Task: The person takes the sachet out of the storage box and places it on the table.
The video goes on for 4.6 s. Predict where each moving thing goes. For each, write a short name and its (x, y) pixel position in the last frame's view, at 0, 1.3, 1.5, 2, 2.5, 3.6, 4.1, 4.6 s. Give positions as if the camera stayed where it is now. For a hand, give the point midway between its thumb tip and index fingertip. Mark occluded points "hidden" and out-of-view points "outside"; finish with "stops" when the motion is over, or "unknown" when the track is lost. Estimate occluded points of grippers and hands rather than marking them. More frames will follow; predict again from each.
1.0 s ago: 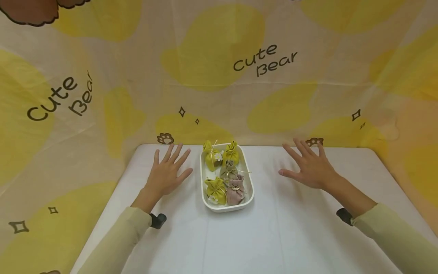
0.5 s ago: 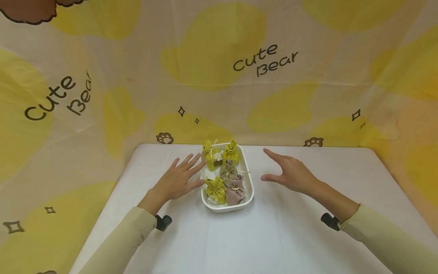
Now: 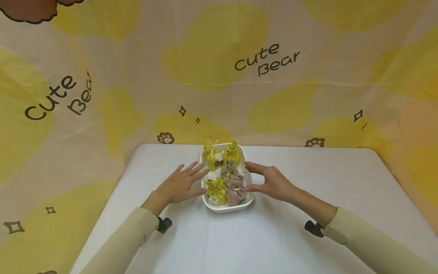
pink drawstring sachet: (235, 192) (234, 191) (234, 191) (236, 189) (241, 177) (277, 164) (282, 163) (282, 164)
right hand: (242, 177) (229, 186) (229, 186) (230, 181) (238, 167) (277, 153) (286, 154) (286, 153)

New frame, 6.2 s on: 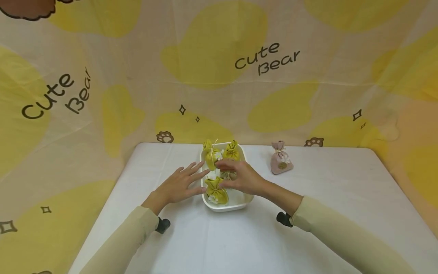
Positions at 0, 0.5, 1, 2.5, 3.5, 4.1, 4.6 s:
yellow drawstring sachet: (217, 191) (217, 191) (215, 191) (228, 174) (257, 152) (262, 160) (262, 162)
right hand: (214, 176) (210, 182) (206, 186) (222, 164) (255, 141) (261, 149) (261, 150)

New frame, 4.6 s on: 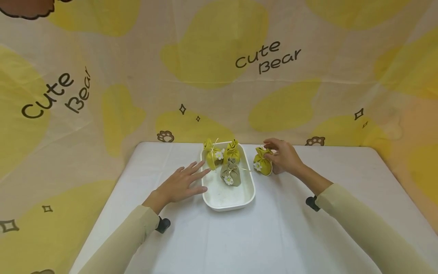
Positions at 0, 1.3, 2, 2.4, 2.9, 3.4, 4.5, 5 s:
gray-green drawstring sachet: (231, 169) (231, 169) (228, 172) (225, 172) (235, 168) (259, 163) (292, 168) (291, 173)
right hand: (262, 150) (225, 165) (222, 168) (222, 167) (232, 162) (256, 155) (293, 161) (294, 166)

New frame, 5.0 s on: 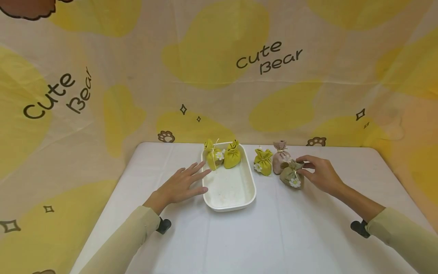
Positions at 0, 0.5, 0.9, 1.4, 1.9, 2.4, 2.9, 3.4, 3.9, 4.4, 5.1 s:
yellow drawstring sachet: (232, 155) (232, 155) (232, 155) (232, 155) (232, 155) (232, 155) (227, 154) (226, 154) (228, 155) (230, 159) (242, 163)
right hand: (295, 167) (291, 166) (278, 152) (250, 147) (240, 147) (235, 146) (227, 148) (226, 148) (228, 149) (229, 150) (242, 151)

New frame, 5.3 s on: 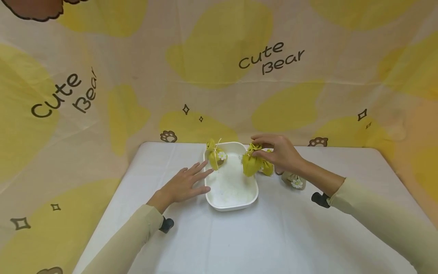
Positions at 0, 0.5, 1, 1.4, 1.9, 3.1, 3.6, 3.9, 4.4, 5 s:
yellow drawstring sachet: (252, 161) (265, 165) (274, 172) (273, 177) (268, 167) stops
right hand: (251, 151) (265, 156) (273, 163) (274, 170) (268, 166) (221, 147) (213, 145) (207, 145) stops

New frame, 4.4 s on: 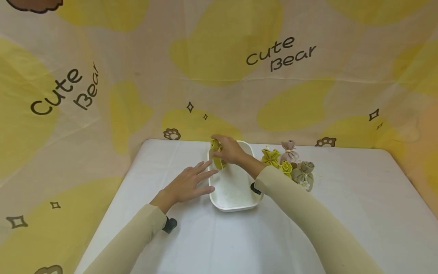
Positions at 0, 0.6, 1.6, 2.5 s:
yellow drawstring sachet: (218, 155) (218, 156) (237, 152) (265, 171)
right hand: (209, 146) (210, 147) (231, 142) (260, 159)

